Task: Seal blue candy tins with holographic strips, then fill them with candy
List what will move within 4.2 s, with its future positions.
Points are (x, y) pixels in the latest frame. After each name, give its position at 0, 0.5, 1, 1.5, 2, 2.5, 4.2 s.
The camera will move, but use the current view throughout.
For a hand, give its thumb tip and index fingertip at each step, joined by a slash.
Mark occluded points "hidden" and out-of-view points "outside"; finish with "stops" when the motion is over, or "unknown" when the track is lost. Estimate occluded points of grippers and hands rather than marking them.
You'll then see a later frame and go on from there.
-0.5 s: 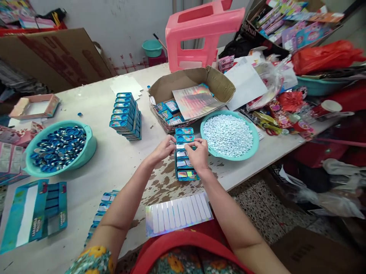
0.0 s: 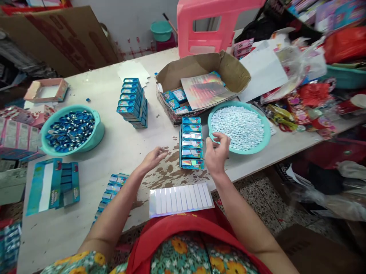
holographic sticker sheet with mostly bare white backing: (181, 199) (179, 190) (177, 190) (177, 190) (176, 188) (175, 188) (243, 225)
holographic strip: hidden hidden hidden hidden (155, 184) (182, 145) hidden
left hand: (168, 156)/(166, 153) (154, 188)/(152, 195) (153, 186)/(150, 192) (153, 186)/(151, 191) (151, 182)/(151, 185) (177, 145)/(177, 150) (245, 220)/(257, 215)
right hand: (209, 141)/(212, 136) (157, 196)/(152, 187) (156, 194)/(151, 183) (155, 197)/(151, 183) (157, 183)/(160, 185) (187, 143)/(189, 144) (245, 203)/(241, 205)

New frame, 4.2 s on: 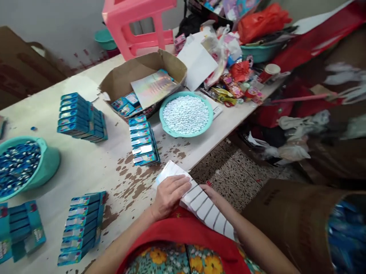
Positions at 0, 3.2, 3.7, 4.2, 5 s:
full holographic sticker sheet: (153, 88) (147, 79) (194, 137) (195, 156) (196, 161)
left hand: (181, 195)/(190, 187) (127, 83)/(130, 84) (149, 164)/(151, 151) (162, 167)/(159, 172) (165, 161)/(153, 145)

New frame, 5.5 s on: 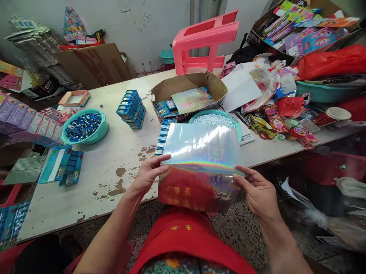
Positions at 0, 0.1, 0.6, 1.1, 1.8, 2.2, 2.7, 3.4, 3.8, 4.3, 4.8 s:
full holographic sticker sheet: (200, 166) (198, 174) (183, 184) (168, 190) (149, 193) (144, 194) (153, 184) (155, 184) (153, 186) (148, 183) (136, 175)
holographic strip: hidden hidden hidden hidden hidden hidden hidden hidden hidden (163, 174) (157, 142)
left hand: (169, 168)/(170, 157) (166, 169)/(166, 159) (150, 180)/(154, 179) (151, 208)/(153, 209) (125, 191)/(126, 194) (122, 189)/(124, 191) (147, 179)/(147, 181) (160, 175)/(160, 179) (160, 174)/(159, 177) (157, 169)/(160, 166) (154, 146)/(157, 146)
right hand: (234, 175)/(237, 166) (232, 175)/(235, 168) (219, 178)/(218, 177) (160, 204)/(150, 204) (170, 181)/(168, 183) (164, 178)/(164, 180) (165, 173)/(165, 172) (165, 174)/(163, 170) (166, 182)/(161, 177) (165, 172)/(166, 174) (162, 144)/(164, 144)

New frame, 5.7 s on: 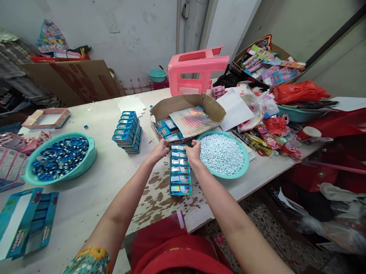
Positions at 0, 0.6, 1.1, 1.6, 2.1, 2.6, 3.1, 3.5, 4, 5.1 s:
full holographic sticker sheet: (157, 231) (157, 231) (157, 231) (168, 229) (166, 229) (165, 229) (164, 229) (165, 229) (162, 227) (164, 231)
stack of blue candy tins: (181, 170) (176, 175) (134, 191) (136, 187) stops
holographic strip: hidden hidden hidden hidden hidden hidden hidden hidden (178, 222) (176, 191)
left hand: (172, 147)/(170, 143) (168, 162)/(176, 161) (130, 178)/(128, 175) (172, 214)/(173, 218) (170, 212)/(171, 216) (171, 211)/(171, 216) (169, 210)/(170, 214) (170, 211)/(171, 215) (169, 207)/(171, 209) (170, 190)/(170, 194)

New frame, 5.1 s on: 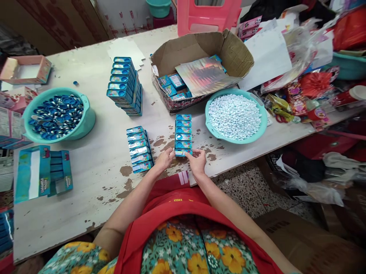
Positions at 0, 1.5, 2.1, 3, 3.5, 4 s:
left hand: (175, 152)/(174, 155) (172, 173)/(170, 178) (170, 171)/(170, 175) (175, 143)/(177, 141) (179, 146)/(181, 142) (167, 176)/(166, 181)
right hand: (186, 152)/(193, 150) (177, 181)/(172, 171) (180, 178)/(181, 181) (185, 143)/(190, 142) (188, 142)/(191, 142) (173, 177)/(169, 170)

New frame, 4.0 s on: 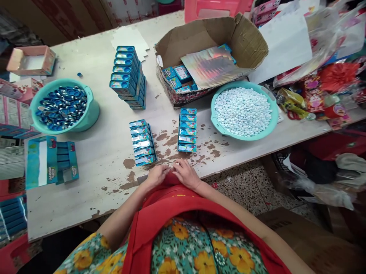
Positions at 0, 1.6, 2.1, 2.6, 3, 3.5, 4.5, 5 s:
holographic strip: hidden hidden hidden hidden (171, 169) (185, 130) (187, 125) (187, 125)
right hand: (175, 172)/(171, 165) (190, 131)/(196, 129) (195, 137)/(195, 135) (172, 176)/(167, 170) (175, 169)/(177, 172) (189, 132)/(190, 134) (175, 164)/(176, 160) (168, 173)/(162, 169)

